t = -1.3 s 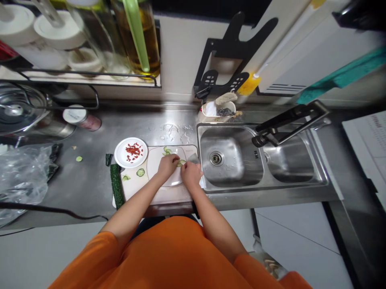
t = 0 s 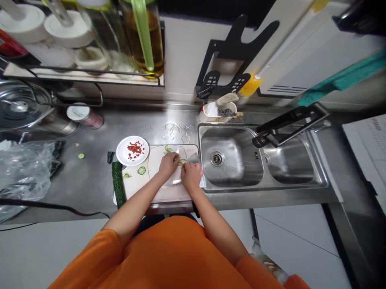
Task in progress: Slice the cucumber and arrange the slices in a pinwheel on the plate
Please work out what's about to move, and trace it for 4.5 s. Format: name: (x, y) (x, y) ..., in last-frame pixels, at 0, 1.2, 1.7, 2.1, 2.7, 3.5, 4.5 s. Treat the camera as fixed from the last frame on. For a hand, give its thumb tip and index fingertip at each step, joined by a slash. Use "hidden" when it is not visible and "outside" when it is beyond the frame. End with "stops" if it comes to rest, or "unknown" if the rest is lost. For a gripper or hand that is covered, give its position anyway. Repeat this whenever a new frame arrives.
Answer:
thin cucumber slice: (141, 170) (141, 170) (162, 177) (166, 178) stops
left hand: (178, 159)/(179, 157) (141, 171)/(140, 170) (163, 177)/(160, 177) (165, 171)/(165, 178) (167, 174)/(167, 171) (166, 174)/(167, 175) (166, 180)/(168, 181)
right hand: (184, 167)/(183, 168) (178, 182)/(177, 183) (167, 176)/(165, 175) (171, 177)/(169, 179) (174, 178)/(171, 179) (172, 180)/(171, 179) (171, 189)/(168, 183)

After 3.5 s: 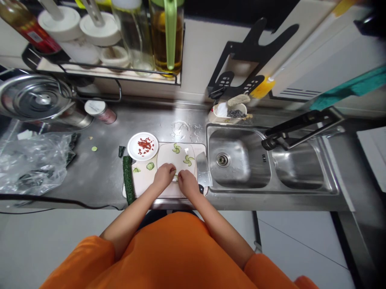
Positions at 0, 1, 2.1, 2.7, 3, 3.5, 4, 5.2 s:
thin cucumber slice: (150, 166) (150, 166) (150, 166) (150, 166) (159, 170) (176, 173) stops
left hand: (174, 171)/(175, 172) (174, 176)/(176, 178) (149, 168)/(148, 164) (150, 167)/(148, 167) (160, 170)/(156, 170) (173, 169)/(175, 170) (172, 171)/(172, 167) (170, 176)/(171, 173)
right hand: (180, 177)/(179, 177) (178, 186)/(175, 180) (182, 184)/(179, 180) (182, 185)/(179, 181) (179, 178)/(175, 175) (178, 172)/(177, 173) stops

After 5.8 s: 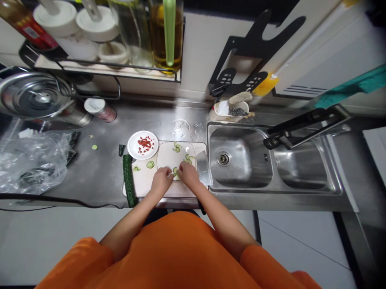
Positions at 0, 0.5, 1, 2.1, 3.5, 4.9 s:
thin cucumber slice: (150, 165) (150, 165) (150, 164) (165, 163) (164, 161) (163, 159)
left hand: (171, 174)/(171, 173) (164, 171)/(165, 172) (150, 165)/(148, 165) (164, 165)/(163, 164) (163, 172)/(163, 163) (150, 167)/(148, 161)
right hand: (180, 169)/(180, 170) (184, 170)/(184, 172) (185, 173)/(185, 175) (170, 162)/(169, 163) (168, 165)/(167, 164) (176, 169)/(173, 166)

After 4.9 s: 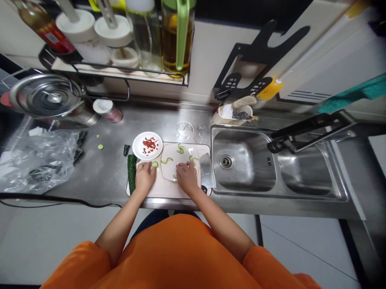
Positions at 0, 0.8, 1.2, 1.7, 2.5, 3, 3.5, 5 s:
thin cucumber slice: (154, 165) (158, 167) (168, 170) (169, 169) (167, 161) stops
left hand: (154, 167)/(152, 162) (160, 167)/(157, 167) (169, 170)/(166, 169) (169, 164)/(167, 166) (166, 159)/(166, 156) (165, 157)/(168, 154) (164, 156)/(166, 154) (162, 165)/(166, 160)
right hand: (179, 171)/(176, 167) (174, 171)/(172, 168) (171, 170)/(169, 171) (172, 168)/(171, 169) (171, 164)/(170, 167) (171, 162)/(170, 165) (171, 161)/(171, 162) (203, 177)/(202, 169)

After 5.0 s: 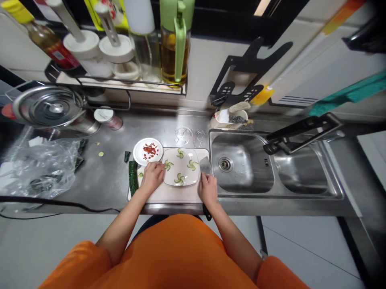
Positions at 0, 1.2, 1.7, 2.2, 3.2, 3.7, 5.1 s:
small red chili piece: hidden hidden hidden (146, 159) (167, 166) stops
left hand: (162, 170)/(166, 165) (153, 163)/(154, 162) (144, 156)/(144, 157) (145, 157)/(145, 157) (167, 166)/(167, 166) (166, 167)/(166, 167) (148, 153)/(146, 153)
right hand: (203, 180)/(201, 173) (203, 180)/(202, 173) (202, 178)/(200, 172) (201, 177)/(198, 171) (172, 166)/(169, 165) (171, 166)/(167, 166) (176, 167)/(173, 165)

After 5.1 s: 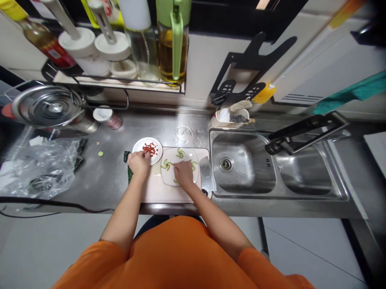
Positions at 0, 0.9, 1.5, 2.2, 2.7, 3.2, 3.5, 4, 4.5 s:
small red chili piece: hidden (148, 155) (170, 161) (175, 162) (180, 158) (180, 153) stops
left hand: (148, 152)/(146, 152) (146, 154)/(146, 154) (167, 162)/(168, 161) (174, 164)/(175, 162) (179, 158)/(180, 160) (178, 153)/(179, 155) stops
right hand: (176, 167)/(173, 165) (176, 168)/(174, 166) (174, 162)/(173, 160) (184, 163)/(181, 164) (184, 157)/(181, 157) (184, 152)/(181, 153) stops

